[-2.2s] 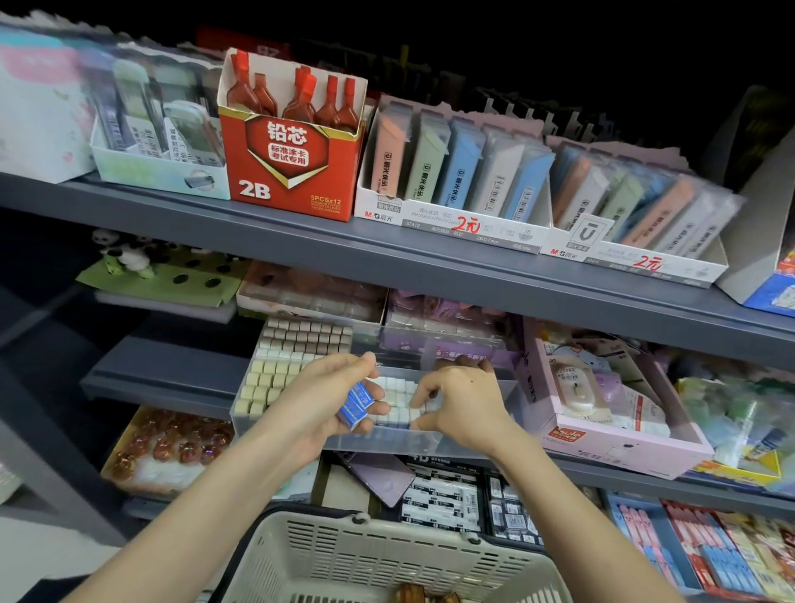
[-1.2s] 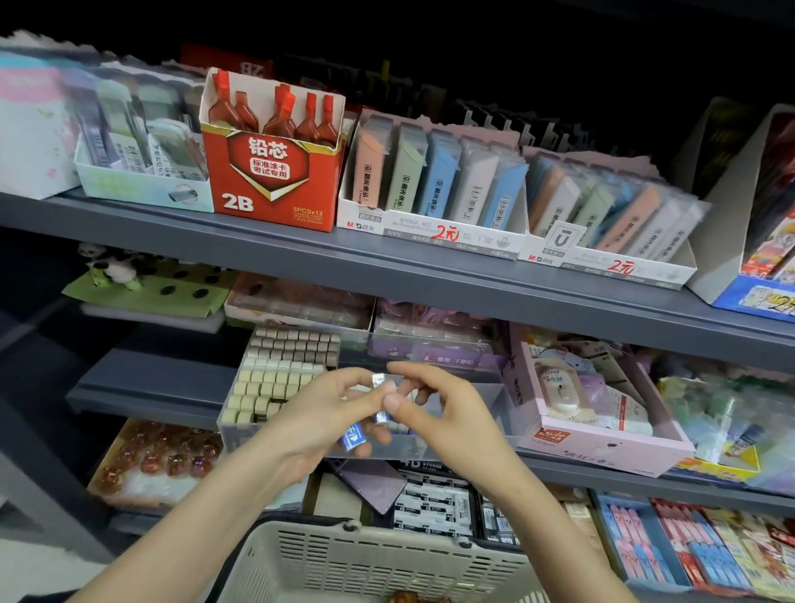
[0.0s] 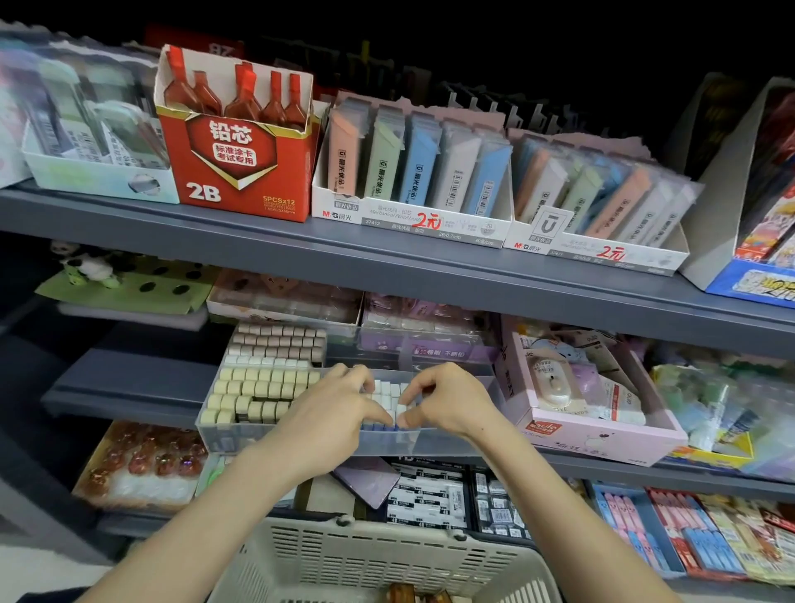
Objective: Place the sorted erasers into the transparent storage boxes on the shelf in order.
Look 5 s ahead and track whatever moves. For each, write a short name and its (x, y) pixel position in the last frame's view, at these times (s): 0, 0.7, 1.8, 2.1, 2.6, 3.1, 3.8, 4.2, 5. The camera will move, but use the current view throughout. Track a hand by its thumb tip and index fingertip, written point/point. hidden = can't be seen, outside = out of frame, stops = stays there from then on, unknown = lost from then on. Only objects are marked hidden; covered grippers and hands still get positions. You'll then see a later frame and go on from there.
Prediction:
white eraser in blue sleeve: hidden (366, 416) (417, 399) (409, 412) (403, 415) (406, 421) (411, 424) (414, 425) (401, 426)
left hand: (359, 402)/(402, 402) (364, 331)/(391, 333) (390, 396)/(403, 404) (396, 399)/(400, 408) (364, 380)/(385, 380) (380, 390)/(388, 386) (386, 415)/(396, 397) (381, 447)/(376, 435) (385, 440)/(393, 414)
right hand: (391, 421)/(395, 402) (384, 401)/(385, 385) (414, 394)/(416, 385) (402, 396)/(407, 390) (393, 400)/(402, 393) (399, 414)/(400, 409) (411, 420)/(400, 425) (397, 407)/(409, 426) (399, 418)/(404, 418)

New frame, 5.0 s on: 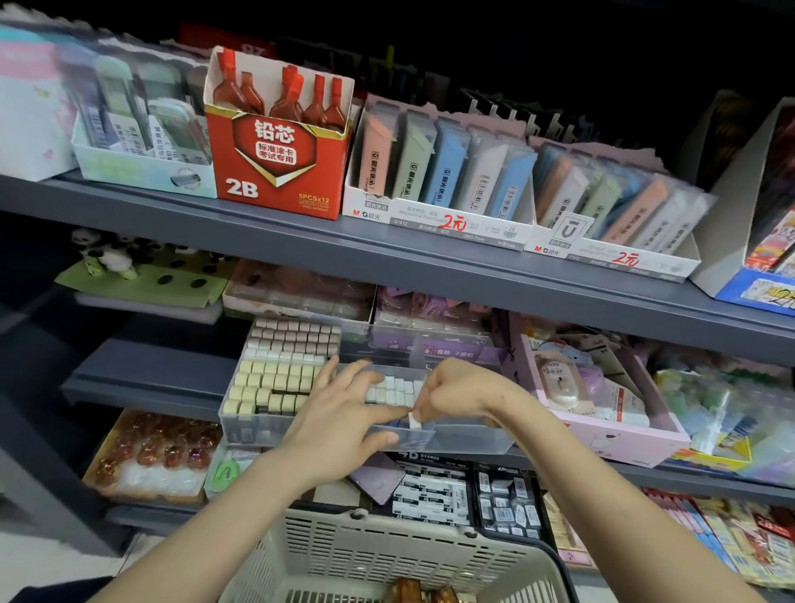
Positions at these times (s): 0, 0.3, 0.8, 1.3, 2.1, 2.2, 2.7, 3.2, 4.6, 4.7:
white eraser in blue sleeve: (415, 421) (416, 419) (424, 405) (368, 406) hidden hidden hidden hidden hidden hidden
left hand: (402, 435)/(407, 410) (399, 438)/(402, 419) (392, 437)/(392, 415) (329, 451)/(334, 380) (332, 443)/(334, 389) (332, 440)/(334, 389) (336, 440)/(341, 404) (333, 464)/(340, 420) (337, 453)/(343, 426) (336, 454)/(343, 425)
right hand: (414, 414)/(417, 414) (406, 413)/(423, 416) (420, 376)/(426, 391) (365, 378)/(380, 391) (348, 380)/(374, 409) (350, 380)/(371, 401) (383, 412)/(380, 417) (368, 440)/(383, 405) (369, 436)/(352, 405) (373, 433)/(356, 402)

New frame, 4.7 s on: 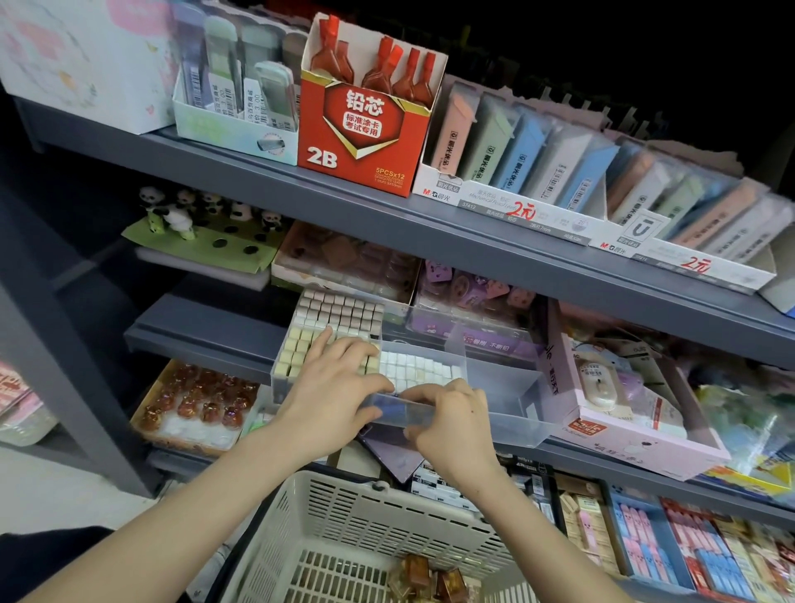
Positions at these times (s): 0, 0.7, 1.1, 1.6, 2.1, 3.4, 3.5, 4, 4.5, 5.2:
white eraser in blue sleeve: hidden hidden hidden hidden hidden outside outside (280, 602) (297, 560) (342, 360)
white eraser in blue sleeve: hidden hidden hidden hidden hidden outside outside (273, 589) (290, 548) (333, 352)
white eraser in blue sleeve: hidden hidden hidden hidden hidden outside outside outside outside (422, 389)
left hand: (372, 427)/(382, 400) (373, 426)/(380, 403) (371, 422)/(380, 386) (292, 542)/(292, 509) (263, 580)/(254, 518) (249, 583)/(252, 522) (278, 589)/(276, 539) outside/(292, 586) (310, 559)/(306, 543) (362, 353)/(356, 350)
right hand: (410, 411)/(396, 380) (388, 406)/(384, 381) (397, 403)/(395, 374) outside/(392, 600) outside outside outside outside outside (425, 364)/(419, 350)

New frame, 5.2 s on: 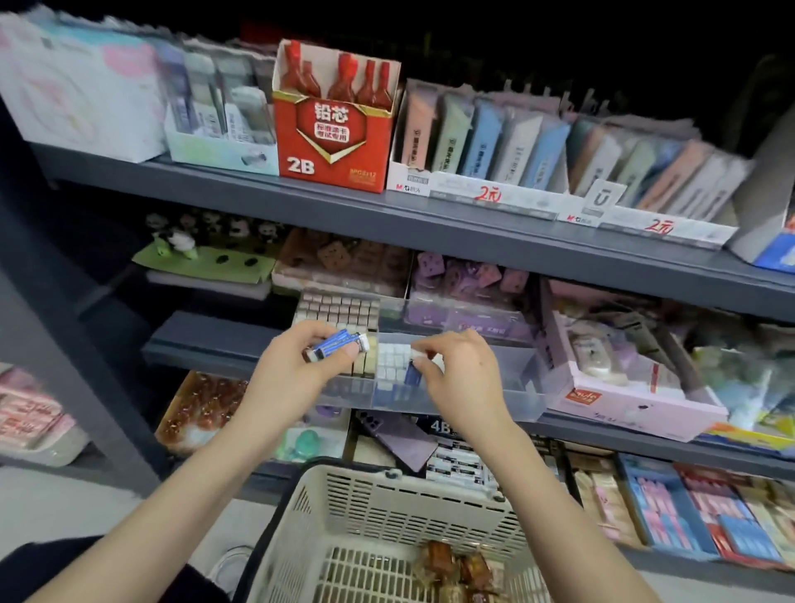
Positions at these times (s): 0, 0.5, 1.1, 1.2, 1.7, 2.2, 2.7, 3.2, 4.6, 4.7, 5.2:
white eraser in blue sleeve: (338, 348) (349, 341) (383, 370) (389, 373) (432, 376) (413, 379) hidden hidden hidden hidden hidden
white eraser in blue sleeve: (329, 342) (339, 337) (371, 360) (377, 364) (362, 350) (368, 353) (389, 366) (457, 359) (434, 377) hidden hidden
white eraser in blue sleeve: (415, 369) (398, 379) hidden hidden hidden hidden hidden hidden hidden hidden hidden
left hand: (356, 341)/(350, 339) (364, 335)/(359, 331) (402, 381)/(389, 359) (408, 385)/(394, 361) (367, 349)/(366, 346) (374, 352)/(374, 345) (387, 364)/(384, 358) (402, 364)/(408, 360) (389, 422)/(406, 394) (384, 425)/(401, 396) (364, 403)/(373, 380)
right hand: (418, 348)/(412, 337) (408, 373)/(389, 361) (409, 354)/(405, 347) (406, 359)/(404, 358) (433, 364)/(436, 370) (408, 366)/(417, 381) (430, 379)/(419, 361) (465, 355)/(459, 349) (432, 366)/(425, 359) (433, 368)/(425, 378) (455, 402)/(444, 385)

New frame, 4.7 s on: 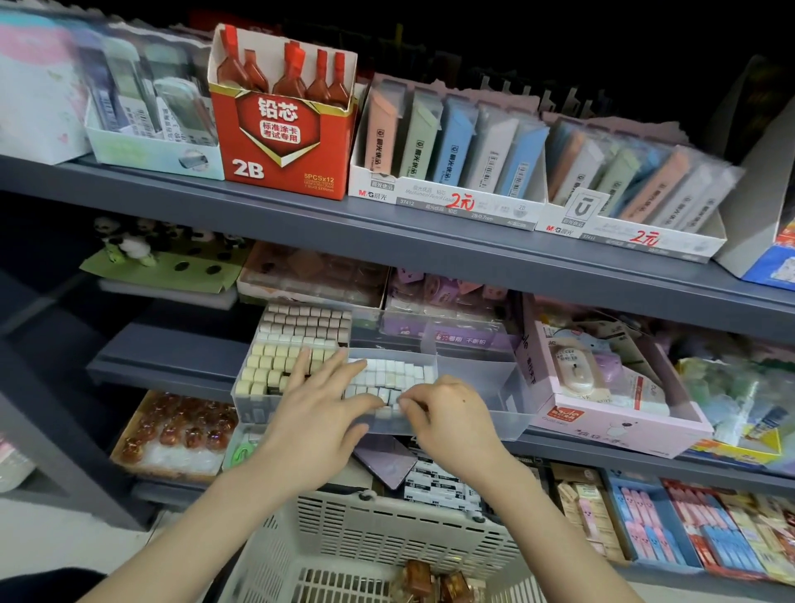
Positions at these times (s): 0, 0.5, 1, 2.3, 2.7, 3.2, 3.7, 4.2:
white eraser in blue sleeve: hidden hidden hidden outside (328, 587) (437, 448) (427, 393) (419, 396)
white eraser in blue sleeve: hidden hidden hidden outside (323, 550) (362, 399) (358, 353) (364, 349)
left hand: (353, 449)/(372, 417) (327, 430)/(339, 403) outside/(228, 560) outside/(224, 565) (298, 560)/(311, 556) (333, 402)/(349, 420) (338, 346)/(349, 354) (342, 340)/(353, 340)
right hand: (405, 388)/(397, 397) (427, 426)/(416, 408) outside outside (317, 583)/(324, 553) (450, 449)/(451, 429) (427, 377)/(419, 362) (419, 381)/(413, 373)

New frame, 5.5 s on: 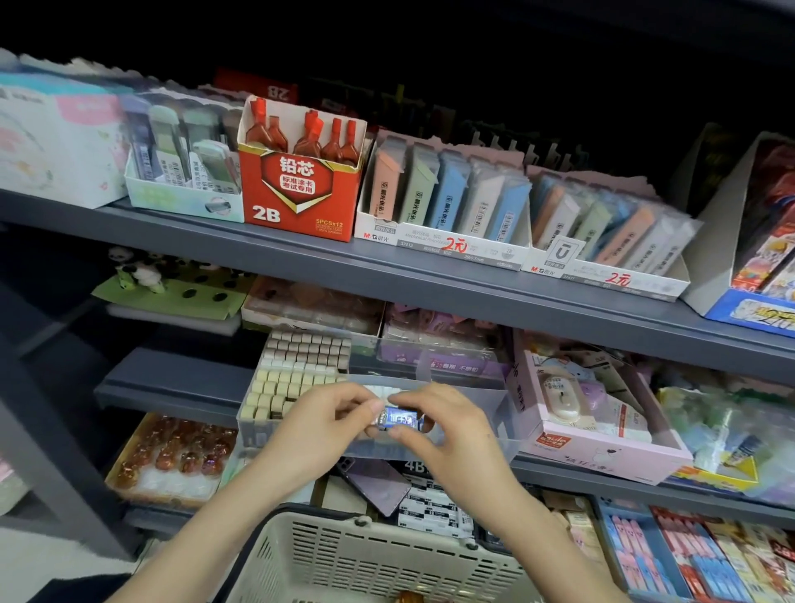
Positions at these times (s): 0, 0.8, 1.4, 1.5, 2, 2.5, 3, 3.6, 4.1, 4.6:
white eraser in blue sleeve: (400, 418) (369, 383) stops
bunch of blue-sleeved erasers: outside outside outside outside outside outside outside (336, 569) (341, 474) (320, 395)
white eraser in blue sleeve: hidden hidden hidden hidden hidden hidden outside (377, 543) (430, 477) (376, 394)
left hand: (383, 403)/(392, 413) (303, 427)/(301, 407) outside/(218, 586) outside/(211, 580) outside/(216, 582) outside/(216, 582) (291, 598)/(318, 600) (348, 529)/(355, 534) (363, 451)/(364, 442) (341, 370)/(341, 368)
right hand: (385, 422)/(382, 400) (375, 390)/(380, 381) outside outside outside outside outside (385, 551)/(358, 529) (418, 483)/(415, 473) (380, 396)/(381, 388)

